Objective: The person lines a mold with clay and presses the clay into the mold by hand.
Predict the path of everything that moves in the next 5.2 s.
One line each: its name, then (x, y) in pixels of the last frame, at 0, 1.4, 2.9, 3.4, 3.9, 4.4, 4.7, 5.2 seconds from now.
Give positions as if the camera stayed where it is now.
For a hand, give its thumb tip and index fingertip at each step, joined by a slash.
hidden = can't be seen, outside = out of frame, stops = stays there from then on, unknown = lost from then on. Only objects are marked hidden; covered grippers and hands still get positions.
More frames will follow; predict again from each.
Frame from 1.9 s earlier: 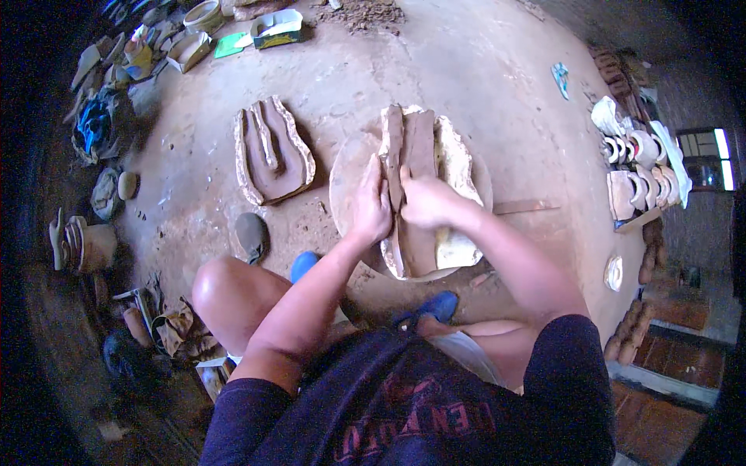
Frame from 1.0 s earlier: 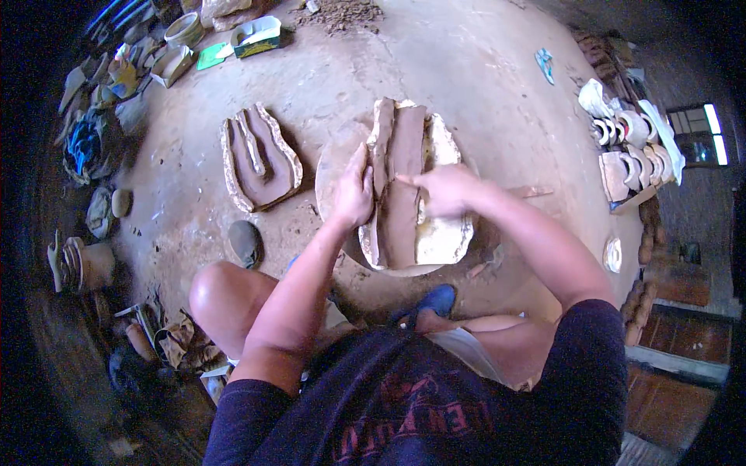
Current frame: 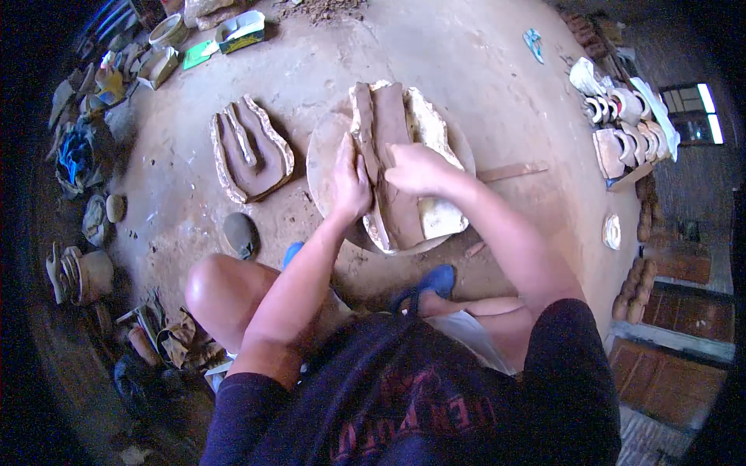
large plaster mold: (406, 167) (404, 171) (405, 179) (398, 186) (414, 197) (417, 194) (417, 189) (399, 175)
round turntable: (390, 175) (396, 177) (389, 192) (389, 189) (394, 196) (400, 195) stops
left hand: (358, 157)/(347, 136) (358, 167)/(344, 146) (372, 237)/(357, 207) (406, 273)/(387, 244) (353, 191)/(348, 177) (365, 200)/(364, 182) (384, 204)/(367, 183) (377, 166)/(354, 134)
right hand: (393, 176)/(397, 172) (417, 286)/(416, 231) (360, 204)/(346, 187) (464, 201)/(462, 200) (443, 186)/(441, 178) (431, 240)/(428, 232) (489, 289)/(487, 276) (541, 364)/(531, 361)

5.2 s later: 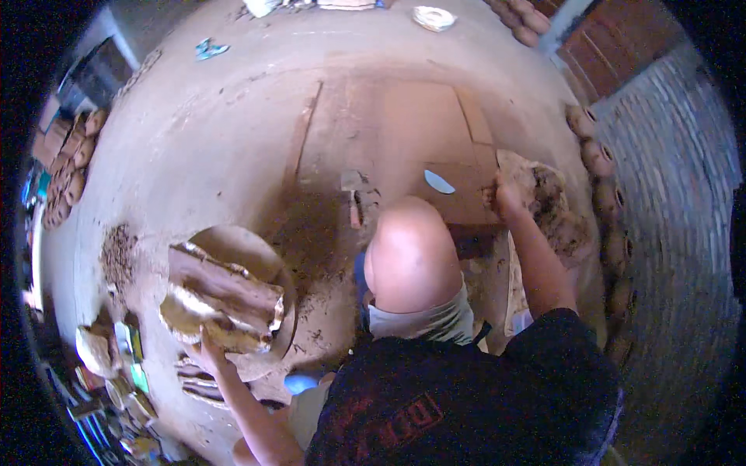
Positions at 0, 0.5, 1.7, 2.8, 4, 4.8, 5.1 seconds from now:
large plaster mold: (221, 301) (208, 311) (210, 334) (220, 310) (214, 304) stops
long clay slab: (473, 115) (473, 115) (467, 112) (467, 58) (187, 329) (198, 324) (201, 323)
left hand: (203, 327)/(187, 329) (194, 325)/(188, 329) (207, 354)/(209, 360) (207, 336)/(213, 335) (157, 326)/(162, 315) (167, 330)/(161, 325) (169, 329)/(164, 328)
right hand: (492, 172)/(485, 183) (559, 222)/(569, 224) (483, 149)/(487, 152) (467, 54)/(468, 55) (178, 325)/(173, 334) (256, 285)/(254, 260) (259, 291)/(249, 258)

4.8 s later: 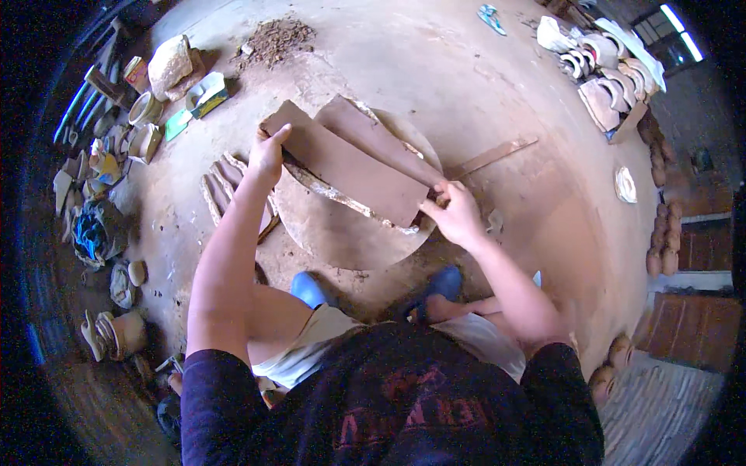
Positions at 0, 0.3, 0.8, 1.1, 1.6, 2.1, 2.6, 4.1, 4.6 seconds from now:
round turntable: (359, 191) (359, 191) (359, 191) (359, 191) (359, 192) (356, 196) (373, 197) (367, 192) (358, 190)
long clay slab: (347, 165) (348, 167) (344, 164) (348, 165) (352, 174) (345, 170) (366, 181) (355, 156) (352, 168)
left hand: (291, 125)/(287, 116) (292, 128)/(285, 120) (300, 135)/(292, 121) (301, 136)/(285, 118) (305, 162)/(277, 159) (307, 154)/(285, 152) (325, 146)/(303, 136) (317, 141)/(298, 132) (304, 151)/(288, 142)
right hand: (423, 206)/(437, 188) (414, 210)/(433, 181) (385, 218)/(380, 180) (384, 222)/(381, 181) (303, 127)/(299, 82) (310, 46)/(292, 81) (343, 82)/(329, 106) (384, 170)/(375, 187) (408, 175)/(425, 162)

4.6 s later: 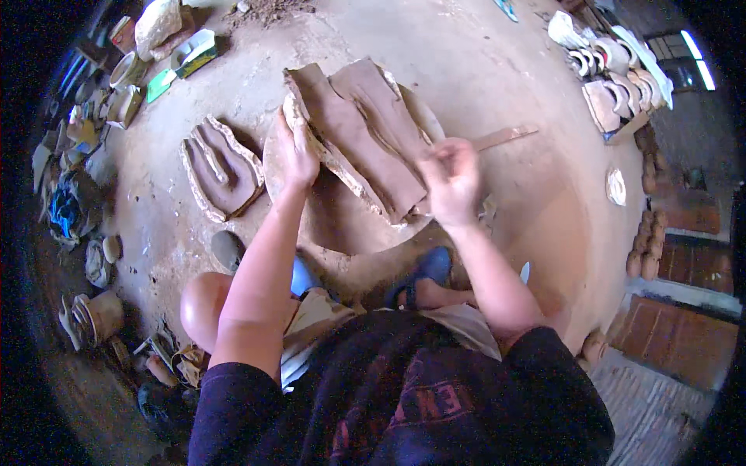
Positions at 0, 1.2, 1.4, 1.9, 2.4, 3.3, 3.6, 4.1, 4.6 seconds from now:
large plaster mold: (361, 137) (359, 138) (362, 139) (369, 136) (359, 133) (345, 139) (338, 137) (330, 140) (332, 141)
long clay slab: (352, 142) (348, 144) (350, 145) (357, 140) (347, 141) (333, 145) (329, 145) (325, 147) (329, 151)
left hand: (300, 120)/(280, 108) (295, 127)/(273, 111) (294, 126)/(279, 111) (300, 126)/(296, 111) (295, 135)/(272, 122) (284, 152)/(262, 146) (284, 156)/(259, 152) (285, 163)/(262, 158) (277, 136)/(260, 131)
right hand: (417, 159)/(437, 147) (428, 201)/(450, 174) (415, 202)/(449, 175) (411, 195)/(445, 174) (410, 182)/(479, 153) (389, 160)/(439, 103) (376, 156)/(417, 93) unknown

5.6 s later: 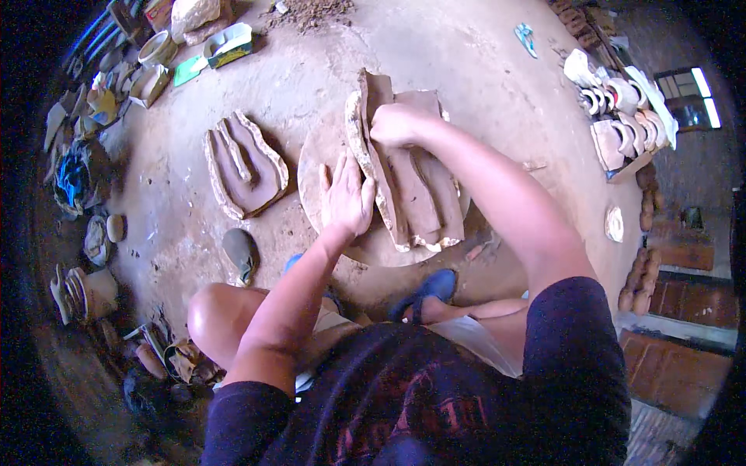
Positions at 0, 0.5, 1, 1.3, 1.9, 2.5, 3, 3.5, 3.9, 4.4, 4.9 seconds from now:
large plaster mold: (404, 163) (405, 164) (401, 165) (404, 162) (403, 162) (408, 164) (414, 161) (397, 152) (388, 149) (381, 156) (388, 155)
long clay slab: (399, 172) (391, 147) (387, 150) (392, 157) (391, 157) (396, 161) (401, 161) (383, 156) (376, 156) (371, 166) (401, 174)
left hand: (371, 178)/(349, 152) (370, 177)/(350, 149) (366, 179)/(346, 151) (368, 177)/(350, 150) (371, 176)/(350, 152) (381, 181)/(352, 156) (372, 170)/(349, 143) (329, 134)/(311, 120) (322, 155)/(305, 139) (317, 168)/(292, 165) (316, 166)/(315, 161)
right hand: (376, 134)/(382, 133) (401, 190)/(412, 194) (401, 214)/(410, 216) (423, 258)/(417, 210) (434, 226)/(418, 191) (443, 274)/(431, 230) (429, 273)/(437, 227) (407, 245)/(419, 202) (389, 221)/(394, 183) (379, 231)/(368, 180) (367, 111)/(350, 143)

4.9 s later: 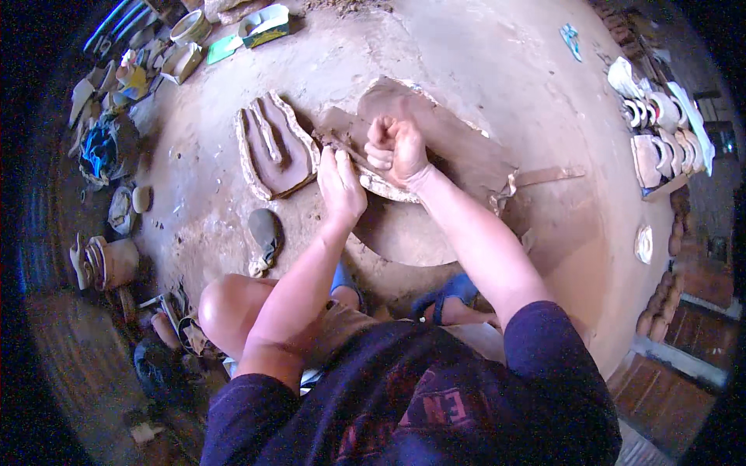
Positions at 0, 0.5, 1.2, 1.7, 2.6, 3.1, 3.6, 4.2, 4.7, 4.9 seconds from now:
large plaster mold: (417, 149) (410, 153) (409, 153) (407, 150) (414, 149) (414, 153) (421, 179) (428, 177) (427, 182) (426, 183)
long clay slab: (429, 170) (391, 166) (384, 153) (383, 152) (399, 166) (395, 177) (444, 194) (456, 188) (457, 167) (457, 171)
left hand: (342, 156)/(342, 151) (339, 146)/(341, 148) (354, 152)/(349, 142) (345, 140)/(344, 140) (346, 135)/(349, 138) (258, 173)/(295, 163) (344, 151)/(354, 144) (362, 174)/(358, 162) (383, 197)/(366, 170) (384, 201)/(365, 176)
right hand: (396, 103)/(377, 136) (406, 58)/(372, 98) (391, 57)/(369, 86) (389, 48)/(357, 84) (365, 108)/(345, 94) (494, 113)/(436, 139) (358, 192)/(361, 192) (408, 218)/(396, 230) (469, 230)/(443, 230) (441, 237)/(427, 231)

